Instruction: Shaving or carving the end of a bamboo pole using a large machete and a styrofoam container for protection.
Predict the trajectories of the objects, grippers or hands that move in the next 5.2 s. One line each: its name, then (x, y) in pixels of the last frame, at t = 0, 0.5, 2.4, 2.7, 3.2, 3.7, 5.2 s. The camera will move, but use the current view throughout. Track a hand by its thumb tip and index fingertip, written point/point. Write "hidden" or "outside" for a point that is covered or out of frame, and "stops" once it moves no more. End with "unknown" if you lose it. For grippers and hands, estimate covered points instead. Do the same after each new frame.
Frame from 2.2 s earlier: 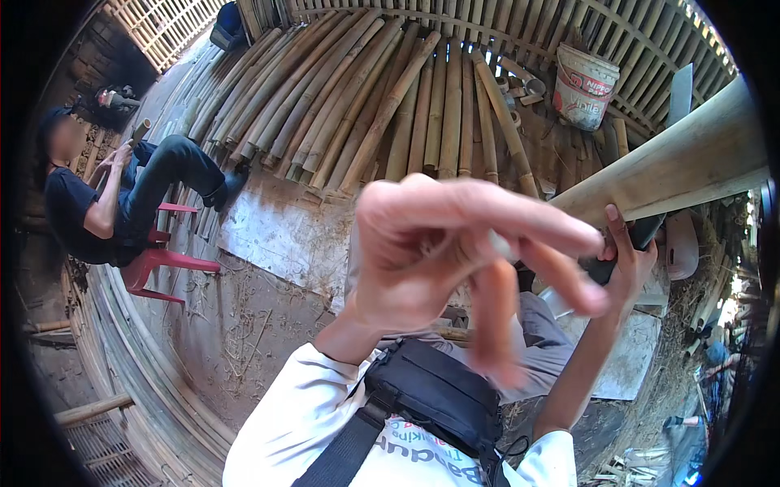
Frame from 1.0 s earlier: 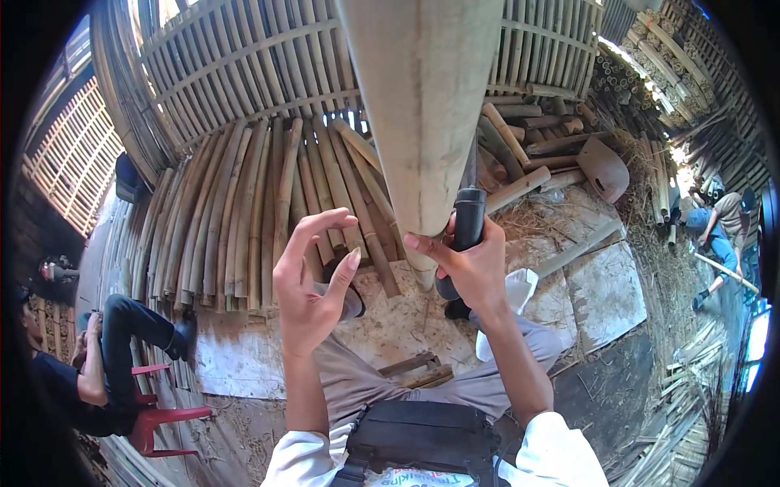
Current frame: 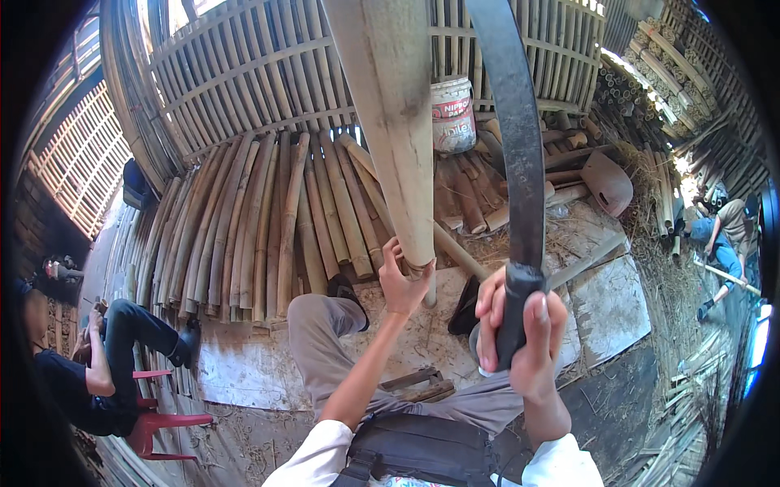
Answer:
thick bamboo pole: (402, 170) (385, 163) (322, 189) (324, 188) (274, 222) (243, 255) (258, 363)
black-handled machete: (522, 170) (448, 219) (544, 241) (485, 268) (452, 345) (447, 359) (450, 359)
left hand: (433, 261)/(408, 242) (426, 251)/(397, 238) (390, 262)/(362, 237) (396, 272)/(370, 245) (389, 296)/(365, 271) (369, 301)/(339, 281) (337, 355)/(307, 352)
right hand: (541, 294)/(493, 316) (482, 319)/(458, 355) (597, 350)/(579, 403) (531, 349)/(519, 377) (459, 365)/(479, 370) (452, 363)/(467, 355) (461, 361)/(471, 354)

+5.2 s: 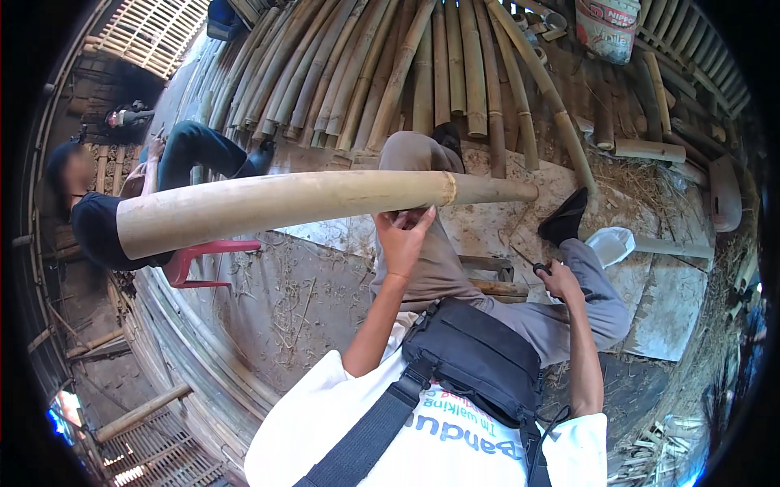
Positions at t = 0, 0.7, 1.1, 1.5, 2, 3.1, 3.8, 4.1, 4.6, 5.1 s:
thick bamboo pole: (335, 195) (343, 241) stops
black-handled machete: (530, 262) (527, 261) (528, 259) (532, 261) (528, 260) (528, 260) (557, 272) hidden hidden hidden
left hand: (432, 210)/(397, 195) (359, 268)/(366, 258) (378, 283)/(403, 284) (355, 256)/(365, 255) unknown

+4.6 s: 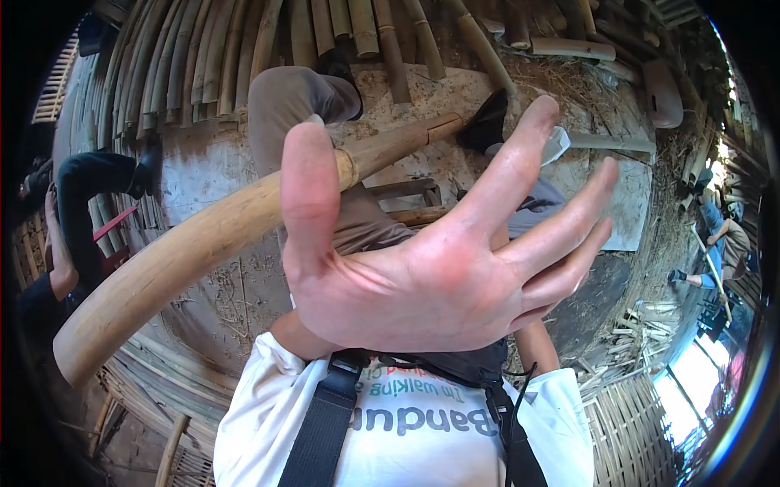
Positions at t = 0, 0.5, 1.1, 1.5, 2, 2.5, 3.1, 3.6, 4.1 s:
left hand: (324, 182)/(512, 84) (330, 121)/(572, 111) (197, 102)/(339, 1) (366, 35)/(454, 23) (165, 160)/(442, 43) (85, 159)/(523, 67) (181, 171)/(565, 152) (303, 91)/(505, 61) (537, 233)/(488, 43)

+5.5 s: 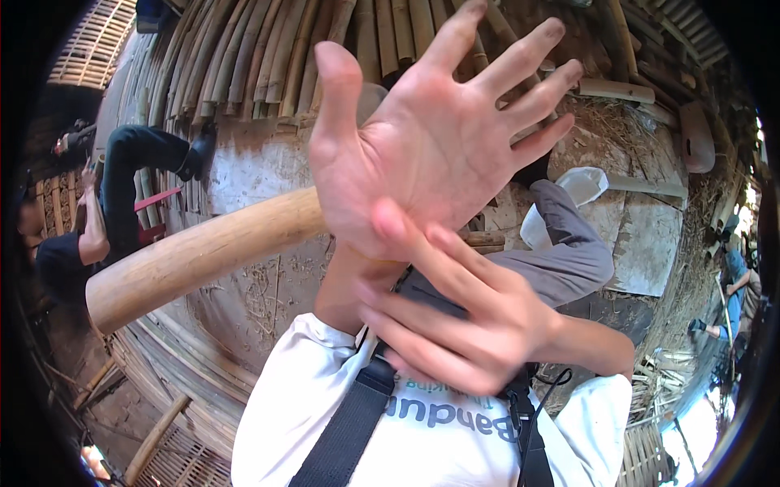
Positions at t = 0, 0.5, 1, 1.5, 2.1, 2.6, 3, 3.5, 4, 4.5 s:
left hand: (307, 41)/outside (334, 91)/(536, 24) (347, 113)/(542, 48) (352, 111)/(535, 46) (338, 278)/(353, 289) (361, 234)/(377, 234) (346, 239)/(363, 239) (306, 228)/(320, 226) (295, 242)/(306, 239) (306, 300)/(304, 298)
right hand: (403, 340)/(402, 304) (434, 336)/(437, 313) (453, 339)/(498, 285) (454, 300)/(477, 279) (500, 236)/(500, 234) (480, 229)/(482, 224) (474, 220)/(478, 219) (471, 219)/(475, 220) (502, 183)/(504, 182) (578, 197)/(578, 176)

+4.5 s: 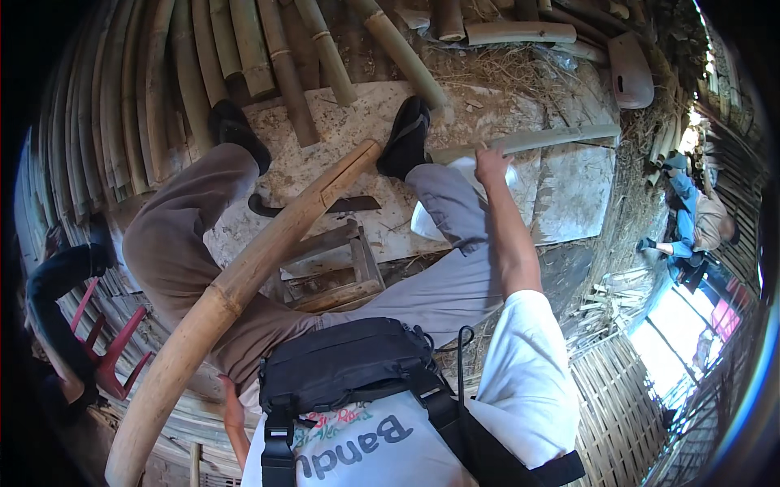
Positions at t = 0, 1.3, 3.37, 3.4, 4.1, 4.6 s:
thick bamboo pole: (207, 323) (207, 323) (164, 321) (165, 320) (181, 271) (178, 305)
white cut-open plastic container: (467, 177) (389, 278) (120, 373) (118, 371) (78, 366) (81, 408)
left hand: (229, 379)/(228, 369) (321, 414)/(243, 304) (145, 401)/(130, 389) (145, 398)/(129, 387) (109, 438)/(86, 399) unknown
right hand: (481, 172)/(479, 145) (485, 254)/(493, 208) (205, 457)/(188, 453) (206, 456)/(190, 451) (369, 222)/(369, 221) (315, 238)/(312, 224)

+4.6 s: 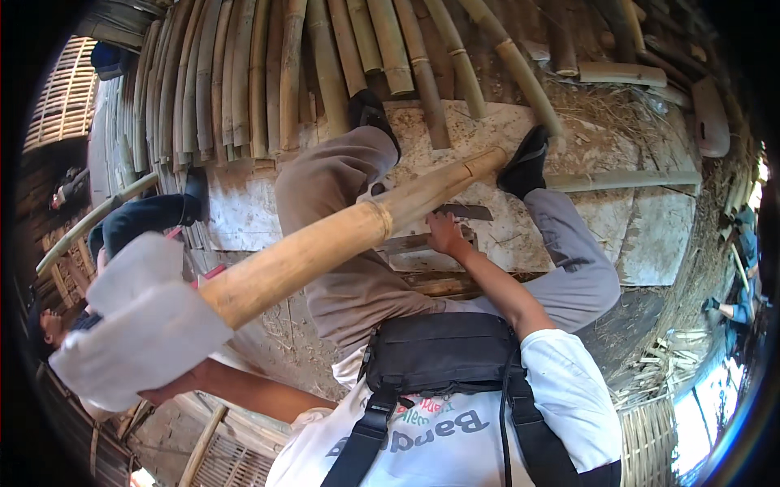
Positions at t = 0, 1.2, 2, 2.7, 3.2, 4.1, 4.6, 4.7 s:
thick bamboo pole: (305, 256) (335, 174) (265, 252) (280, 327) (277, 302) (270, 322) (269, 350) (269, 357)
black-handled machete: (448, 211) (426, 206) (506, 252) (515, 278) (447, 318) (419, 315) (387, 294) (367, 347)
white cut-open plastic container: (140, 323) (124, 216) (78, 225) (131, 361) (107, 326) (85, 348) stops
left hand: (125, 373)/(101, 325) (105, 205)/(80, 169) (64, 352)/(51, 293) (133, 428)/(90, 382) (139, 438)/(104, 387) (120, 455)/(73, 394) unknown
right hand: (432, 235)/(430, 222) (391, 211)/(389, 198) (502, 260)/(512, 237) (524, 316)/(514, 306) (466, 357)/(483, 355) (434, 332)/(441, 320) (425, 333)/(435, 321) (414, 359)/(421, 341)

